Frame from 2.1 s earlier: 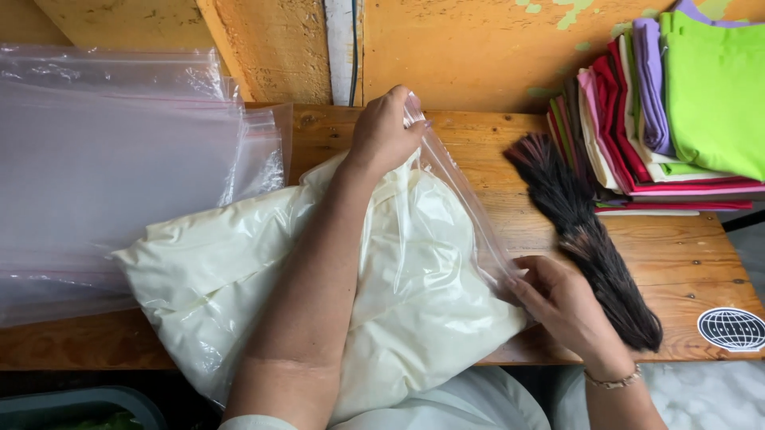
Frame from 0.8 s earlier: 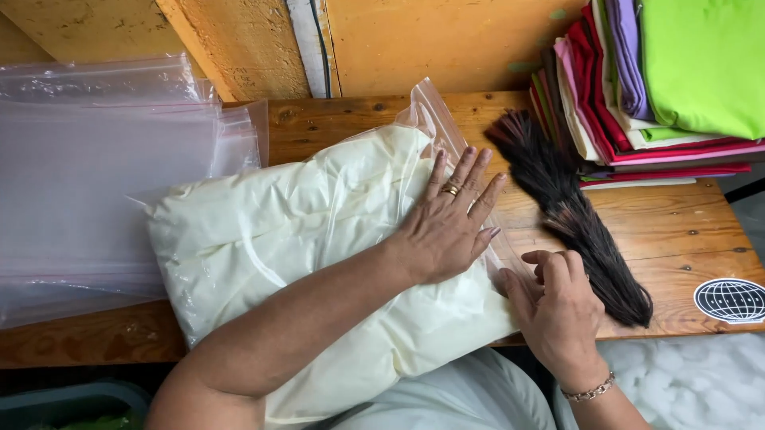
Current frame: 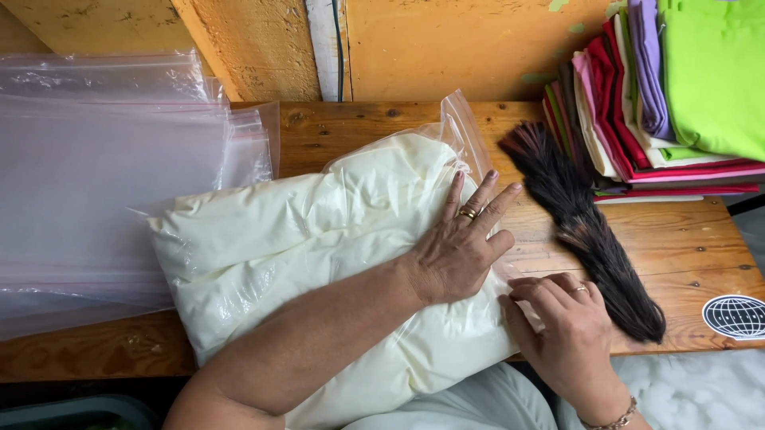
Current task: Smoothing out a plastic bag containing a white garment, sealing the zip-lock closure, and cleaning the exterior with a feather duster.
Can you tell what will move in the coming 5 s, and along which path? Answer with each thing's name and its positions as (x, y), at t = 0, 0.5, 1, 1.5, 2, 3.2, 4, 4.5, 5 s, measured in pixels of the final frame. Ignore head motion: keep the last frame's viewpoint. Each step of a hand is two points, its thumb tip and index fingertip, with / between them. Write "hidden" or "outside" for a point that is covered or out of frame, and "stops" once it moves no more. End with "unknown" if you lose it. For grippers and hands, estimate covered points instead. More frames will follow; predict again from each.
left hand: (484, 246)/(496, 246) (493, 252)/(499, 244) (492, 250)/(493, 244) (496, 253)/(485, 236) (499, 249)/(490, 204) (495, 252)/(485, 207) (503, 255)/(501, 198) (509, 254)/(507, 206) (510, 253)/(504, 210)
right hand: (508, 299)/(514, 296) (510, 267)/(514, 261) (502, 260)/(507, 251) (526, 255)/(529, 244) (540, 268)/(545, 298) (544, 307)/(544, 306) (492, 218)/(491, 222) (498, 222)/(494, 221) (490, 219)/(488, 218)

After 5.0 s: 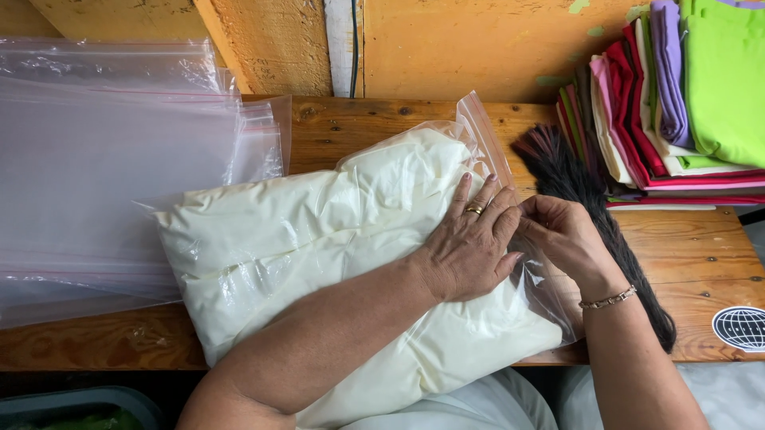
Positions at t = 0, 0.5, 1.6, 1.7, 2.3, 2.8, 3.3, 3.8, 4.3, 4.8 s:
left hand: (521, 256)/(516, 213) (518, 254)/(510, 214) (503, 249)/(497, 202) (503, 249)/(496, 202) (504, 249)/(499, 200) (503, 248)/(499, 201) (505, 248)/(501, 199) (507, 251)/(514, 210) (503, 250)/(505, 205) (508, 252)/(507, 204)
right hand: (502, 222)/(499, 220) (509, 235)/(507, 235) (514, 248)/(512, 250) (511, 251)/(508, 251) (508, 237)/(506, 239) (522, 254)/(517, 257) (531, 262)/(536, 280) (553, 291)/(560, 319) (562, 320)/(571, 346) (558, 327)/(583, 356)

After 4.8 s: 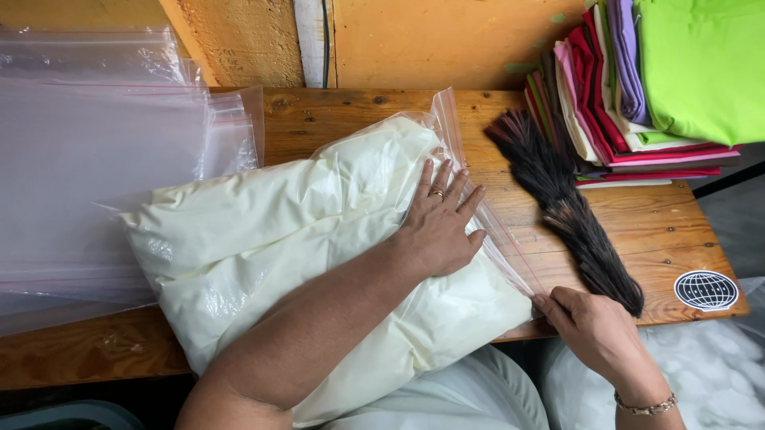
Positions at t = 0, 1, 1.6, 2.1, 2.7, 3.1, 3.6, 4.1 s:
zip-lock bag with white garment: (329, 260) (329, 259) (326, 258) (332, 259) (344, 263) (353, 271) (363, 272) (348, 269)
left hand: (489, 231)/(484, 186) (485, 234)/(471, 198) (486, 241)/(477, 200) (505, 239)/(496, 186) (510, 232)/(521, 159) (504, 213)/(520, 164) (437, 112)/(436, 104) (439, 93)/(438, 93)
right hand: (538, 301)/(563, 326) (495, 244)/(484, 228) (573, 340)/(532, 291) (573, 319)/(561, 290) (475, 178)/(470, 175) (463, 167)/(458, 169) (474, 170)/(473, 170) (478, 178)/(475, 175)

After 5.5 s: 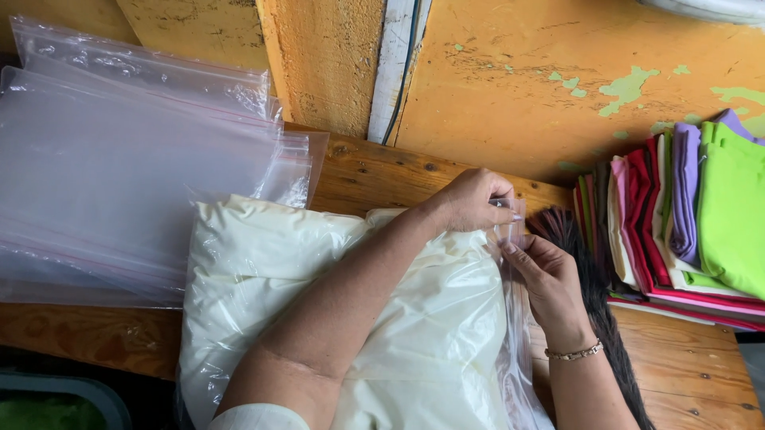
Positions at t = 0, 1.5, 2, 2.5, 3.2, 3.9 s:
left hand: (515, 219)/(508, 219) (519, 217)/(509, 220) (526, 217)/(520, 218) (507, 205)/(498, 211) (498, 197)/(471, 203) (491, 173)/(473, 181)
right hand: (502, 241)/(502, 251) (510, 249)/(510, 260) (508, 231)/(505, 248) (503, 266)/(505, 290) outside outside

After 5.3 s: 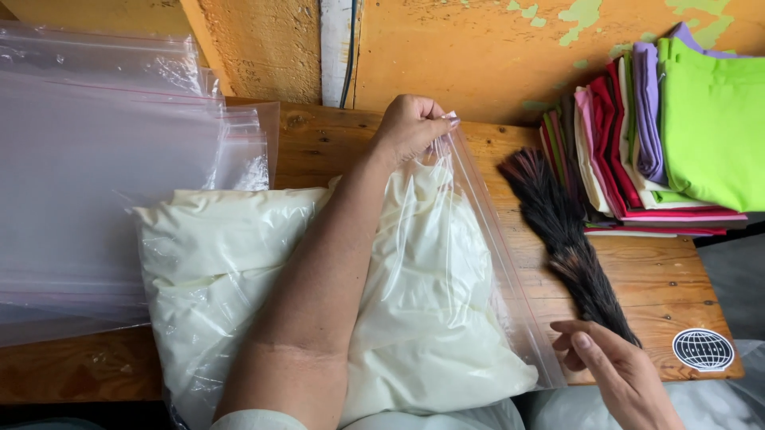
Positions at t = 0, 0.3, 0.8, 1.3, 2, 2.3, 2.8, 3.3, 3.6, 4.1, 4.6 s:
zip-lock bag with white garment: (329, 299) (331, 301) (318, 305) (407, 306) (417, 340) (514, 302) (443, 271) (438, 286) (429, 292) (417, 280) (409, 269)
left hand: (457, 124)/(447, 133) (457, 121)/(444, 129) (489, 135)/(483, 105) (684, 214)/(735, 206) (701, 185)/(705, 176) (674, 156)/(695, 142) (482, 278)/(443, 218) (451, 324)/(423, 249) (486, 409)/(468, 290) (519, 407)/(517, 399) (476, 374)/(517, 316)
right hand: (581, 336)/(552, 329) (524, 323)/(542, 351) (474, 356)/(506, 354) outside (532, 378)/(544, 382) (594, 327)/(598, 360) (618, 387)/(595, 379) (562, 394)/(535, 339) (508, 313)/(503, 278) (480, 210)/(485, 160) (471, 198)/(477, 158)

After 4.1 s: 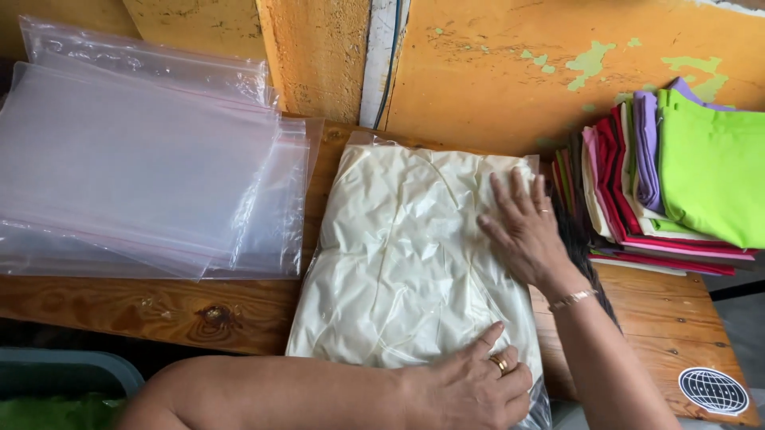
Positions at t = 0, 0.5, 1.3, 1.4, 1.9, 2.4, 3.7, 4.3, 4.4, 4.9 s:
zip-lock bag with white garment: (424, 275) (419, 268) (423, 274) (422, 272) (412, 257) (419, 256) (424, 256) (420, 260) (424, 257) (433, 270)
black feather duster: (586, 265) (586, 265) (586, 265) (570, 276) (457, 256) (519, 254) (490, 218) (481, 239) (429, 281) (559, 252)
left hand: (509, 400)/(508, 396) (471, 369)/(515, 319) (485, 235)/(475, 205) (457, 228)/(439, 189) (414, 221)/(386, 144) (447, 240)/(427, 167) (424, 215)/(408, 154) (429, 219)/(420, 166) (426, 219)/(416, 163) (444, 232)/(421, 205)
right hand: (488, 218)/(496, 177) (482, 212)/(491, 180) (555, 243)/(577, 229) (556, 290)/(593, 292) (499, 320)/(483, 264) (542, 268)/(534, 242) (502, 239)/(506, 224) (493, 265)/(499, 261) (438, 311)/(437, 273) (578, 277)/(568, 276)

